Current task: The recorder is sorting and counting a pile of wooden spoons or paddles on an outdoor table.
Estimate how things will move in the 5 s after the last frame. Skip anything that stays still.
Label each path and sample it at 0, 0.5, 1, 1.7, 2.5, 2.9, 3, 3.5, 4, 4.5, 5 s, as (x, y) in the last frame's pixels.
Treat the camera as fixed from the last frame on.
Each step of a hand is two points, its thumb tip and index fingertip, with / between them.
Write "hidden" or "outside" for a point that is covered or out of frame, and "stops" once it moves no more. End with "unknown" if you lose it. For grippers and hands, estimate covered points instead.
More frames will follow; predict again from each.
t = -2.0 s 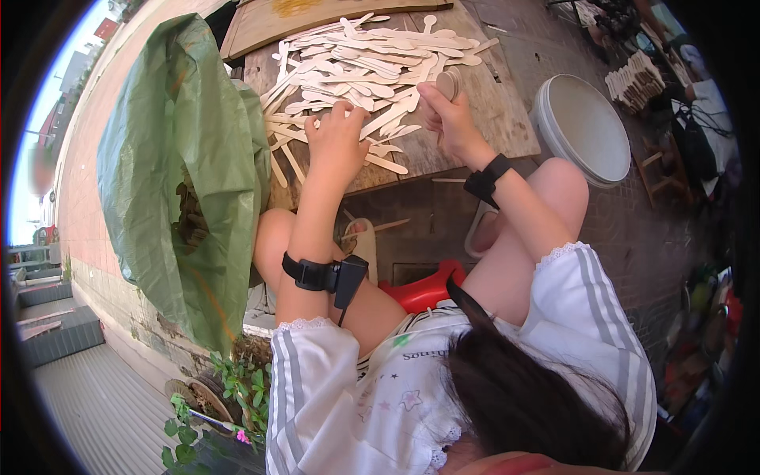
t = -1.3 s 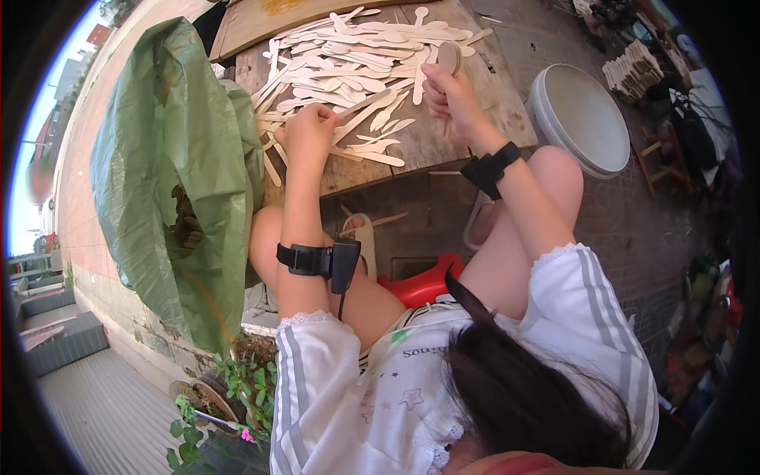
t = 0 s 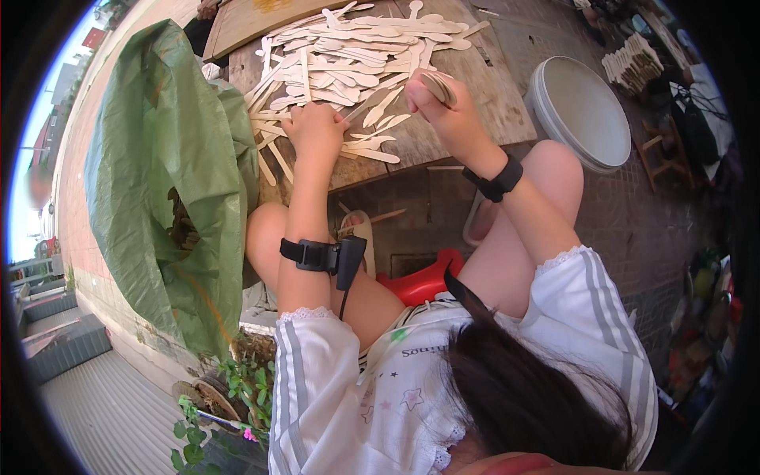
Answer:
bunch of wooden spoons: (437, 90) (429, 93) (426, 127) (464, 63) (456, 75) (478, 77) (482, 74) (465, 73) (472, 77) (489, 81) (495, 76)
wooden spoon: (369, 103) (340, 113) (394, 135) hidden hidden hidden hidden hidden hidden hidden hidden
wooden spoon: hidden (412, 71) (412, 71) (412, 71) (412, 71) (414, 67) (418, 69) (418, 55) hidden hidden hidden
wooden spoon: hidden hidden hidden hidden hidden hidden hidden (421, 80) (421, 80) (433, 93) (427, 83)
left hand: (343, 124)/(333, 121) (352, 130)/(342, 123) (405, 145)/(409, 125) (326, 80)/(324, 76) (380, 123)/(371, 111) (422, 111)/(422, 94) (414, 111)/(418, 98) (400, 94)/(387, 90) (414, 117)/(416, 90) (408, 115)/(404, 105) (406, 109)/(395, 111)
right hand: (408, 86)/(411, 106) (404, 93)/(393, 107) (390, 131)/(383, 139) (442, 48)/(443, 62) (439, 67)/(449, 90) (463, 59)/(474, 85) (468, 54)/(479, 82) (451, 46)/(445, 58) (456, 49)/(460, 76) (484, 51)/(480, 65) (481, 48)/(482, 65)

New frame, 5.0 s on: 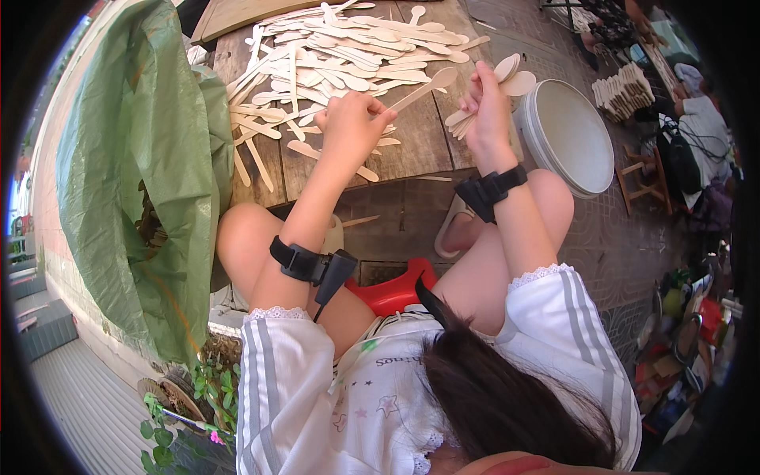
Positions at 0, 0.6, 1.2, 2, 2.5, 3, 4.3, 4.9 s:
bunch of wooden spoons: (490, 95) (467, 97) (464, 100) (469, 99) (457, 97) (459, 101) (447, 100) (468, 97)
wooden spoon: hidden (373, 92) (372, 90) (387, 103) (443, 110) hidden hidden hidden
wooden spoon: hidden hidden hidden hidden hidden hidden (380, 92) (389, 76)
left hand: (393, 118)/(382, 118) (366, 113)/(358, 100) (338, 107)/(329, 91) (378, 107)/(375, 101) (404, 89)/(404, 97) (374, 109)/(372, 96) (348, 102)/(340, 92) (355, 100)/(350, 98)
right hand: (481, 65)/(479, 82) (455, 71)/(448, 89) (445, 78)/(457, 102) (450, 74)/(466, 100) (424, 80)/(424, 85) (440, 77)/(442, 86) (421, 84)/(422, 101) (451, 69)/(444, 84)

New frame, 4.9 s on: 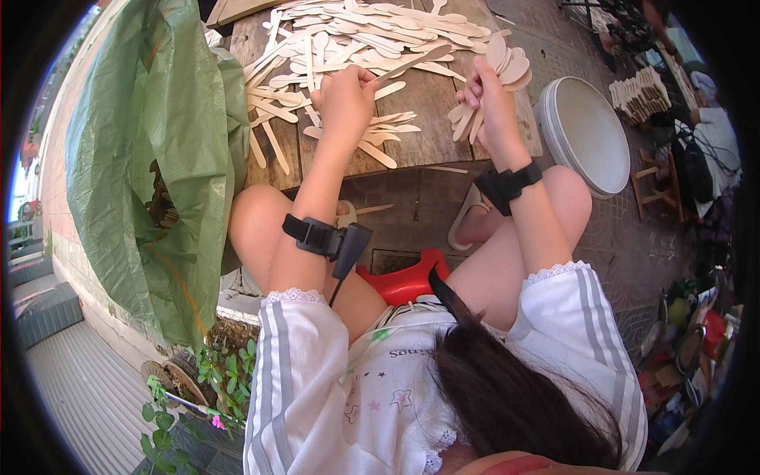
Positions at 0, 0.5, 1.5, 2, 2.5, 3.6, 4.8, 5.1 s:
bunch of wooden spoons: (490, 88) (482, 89) (487, 90) (488, 90) (460, 89) (472, 94) stops
wooden spoon: (410, 64) (473, 94) hidden hidden hidden hidden hidden hidden
wooden spoon: hidden hidden (396, 80) (400, 78) (448, 82) hidden hidden hidden
wooden spoon: hidden hidden hidden hidden hidden (405, 84) (468, 67) hidden
left hand: (375, 86)/(370, 84) (437, 113)/(433, 111) (375, 94)/(369, 86) (384, 86)/(384, 81) (446, 109)/(439, 103) (394, 82)/(398, 82) (376, 92)/(376, 81) (377, 97)/(371, 94)
right hand: (474, 60)/(467, 74) (475, 57)/(474, 76) (477, 61)/(485, 84) (479, 62)/(488, 86) (429, 72)/(431, 76) (457, 68)/(459, 86) (457, 63)/(442, 62) (451, 69)/(447, 78)

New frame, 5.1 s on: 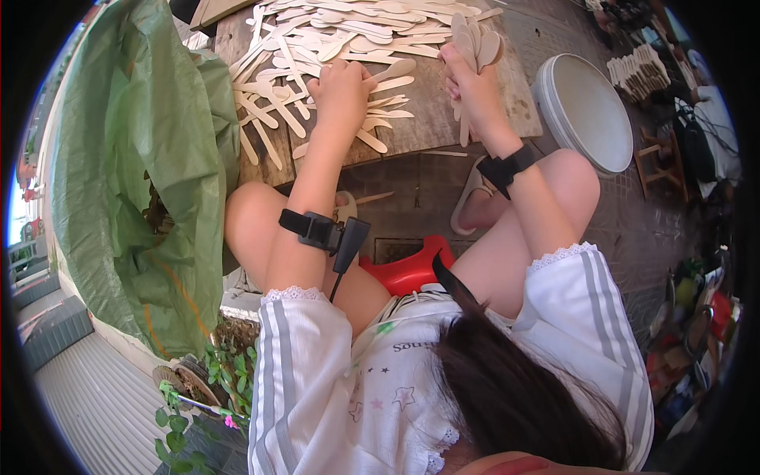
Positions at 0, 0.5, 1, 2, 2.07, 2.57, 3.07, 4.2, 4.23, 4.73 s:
bunch of wooden spoons: (471, 71) (446, 77) (457, 76) (446, 82) (449, 82) (459, 87) (447, 98) (484, 70) (484, 70) (474, 75)
wooden spoon: (389, 74) (421, 78) (446, 93) hidden hidden hidden hidden hidden hidden hidden
wooden spoon: hidden hidden hidden hidden hidden (348, 55) (429, 60) hidden hidden hidden
wooden spoon: hidden hidden hidden hidden hidden hidden hidden (400, 69) (403, 69) (459, 84)
left hand: (370, 84)/(363, 80) (419, 83)/(421, 94) (292, 104)/(273, 114) (382, 83)/(370, 74) (352, 79)/(347, 61) (350, 73)/(352, 65) (412, 104)/(421, 97) (401, 73)/(396, 64) (404, 73)/(399, 64) (371, 63)/(372, 65)
right hand: (444, 50)/(440, 60) (411, 63)/(400, 68) (439, 53)/(444, 69) (434, 52)/(425, 64) (441, 53)/(437, 67) (452, 55)/(458, 75) (439, 54)/(411, 66) (453, 57)/(455, 53) (453, 60)/(451, 56) (436, 69)/(438, 77)

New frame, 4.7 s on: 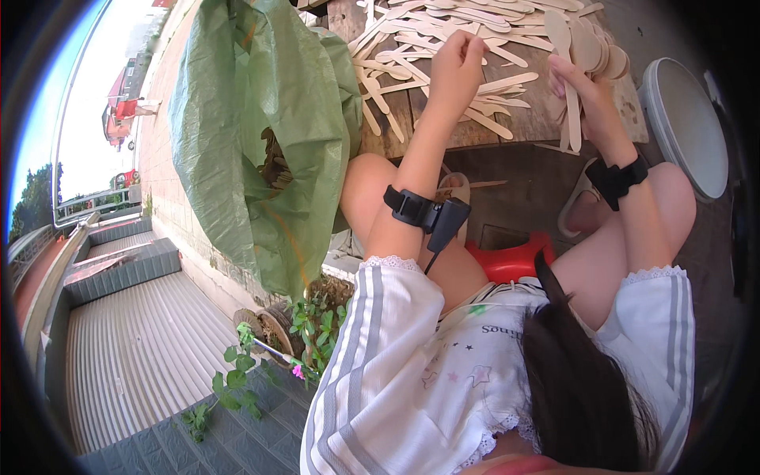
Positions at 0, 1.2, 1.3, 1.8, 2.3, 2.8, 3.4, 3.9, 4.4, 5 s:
bunch of wooden spoons: (582, 74) (566, 78) (560, 79) (567, 94) (579, 95) (567, 101) (579, 96) (591, 81) (551, 102) (563, 91)
wooden spoon: hidden hidden hidden (497, 57) (506, 71) (552, 96) hidden hidden hidden hidden
wooden spoon: hidden hidden hidden hidden hidden hidden (419, 50) (521, 85) (532, 109) (563, 102)
left hand: (487, 53)/(488, 54) (457, 53)/(448, 46) (476, 66)/(469, 58) (477, 56)/(478, 37) (487, 72)/(480, 66) (540, 92)/(551, 90) (431, 68)/(424, 61) (488, 65)/(499, 65) (523, 94)/(530, 93) (440, 80)/(420, 79)
right hand: (548, 64)/(550, 72) (539, 60)/(522, 51) (533, 66)/(516, 57) (536, 62)/(543, 83) (559, 61)/(552, 72) (545, 69)/(526, 76) (570, 54)/(564, 61) (565, 48)/(573, 71) (531, 77)/(520, 79) (551, 64)/(552, 72)

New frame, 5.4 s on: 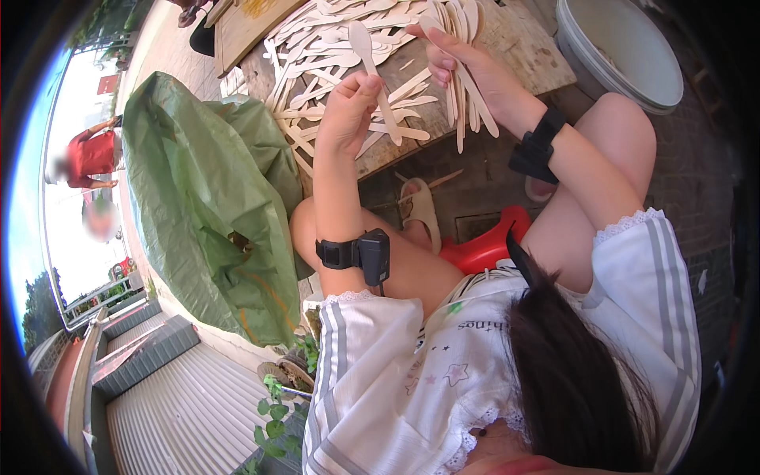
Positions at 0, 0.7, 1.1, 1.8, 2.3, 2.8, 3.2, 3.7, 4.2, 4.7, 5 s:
bunch of wooden spoons: (461, 62) (476, 34) (487, 31) (491, 27) (424, 86) (465, 77) (468, 77) (451, 76) (454, 76) (449, 64) (430, 71)
wooden spoon: hidden hidden (414, 32) (382, 53) (408, 105) hidden hidden hidden hidden hidden hidden
wooden spoon: hidden hidden hidden hidden hidden hidden hidden (342, 56) (352, 68) (362, 76) (421, 61)
left hand: (375, 76)/(375, 85) (381, 75)/(382, 77) (389, 68)/(381, 49) (371, 74)/(346, 65) (390, 87)/(364, 65) (351, 93)/(333, 83) (342, 103)/(329, 103) (295, 111)/(288, 113) (356, 86)/(353, 72) (350, 76)/(345, 75) (400, 76)/(390, 65)
right hand: (433, 32)/(427, 50) (440, 15)/(442, 10) (455, 17)/(465, 33) (458, 21)/(474, 36) (387, 92)/(390, 99) (435, 66)/(450, 83) (438, 66)/(452, 81) (422, 67)/(434, 80) (425, 67)/(434, 78) (417, 56)/(417, 63) (401, 69)/(391, 66)

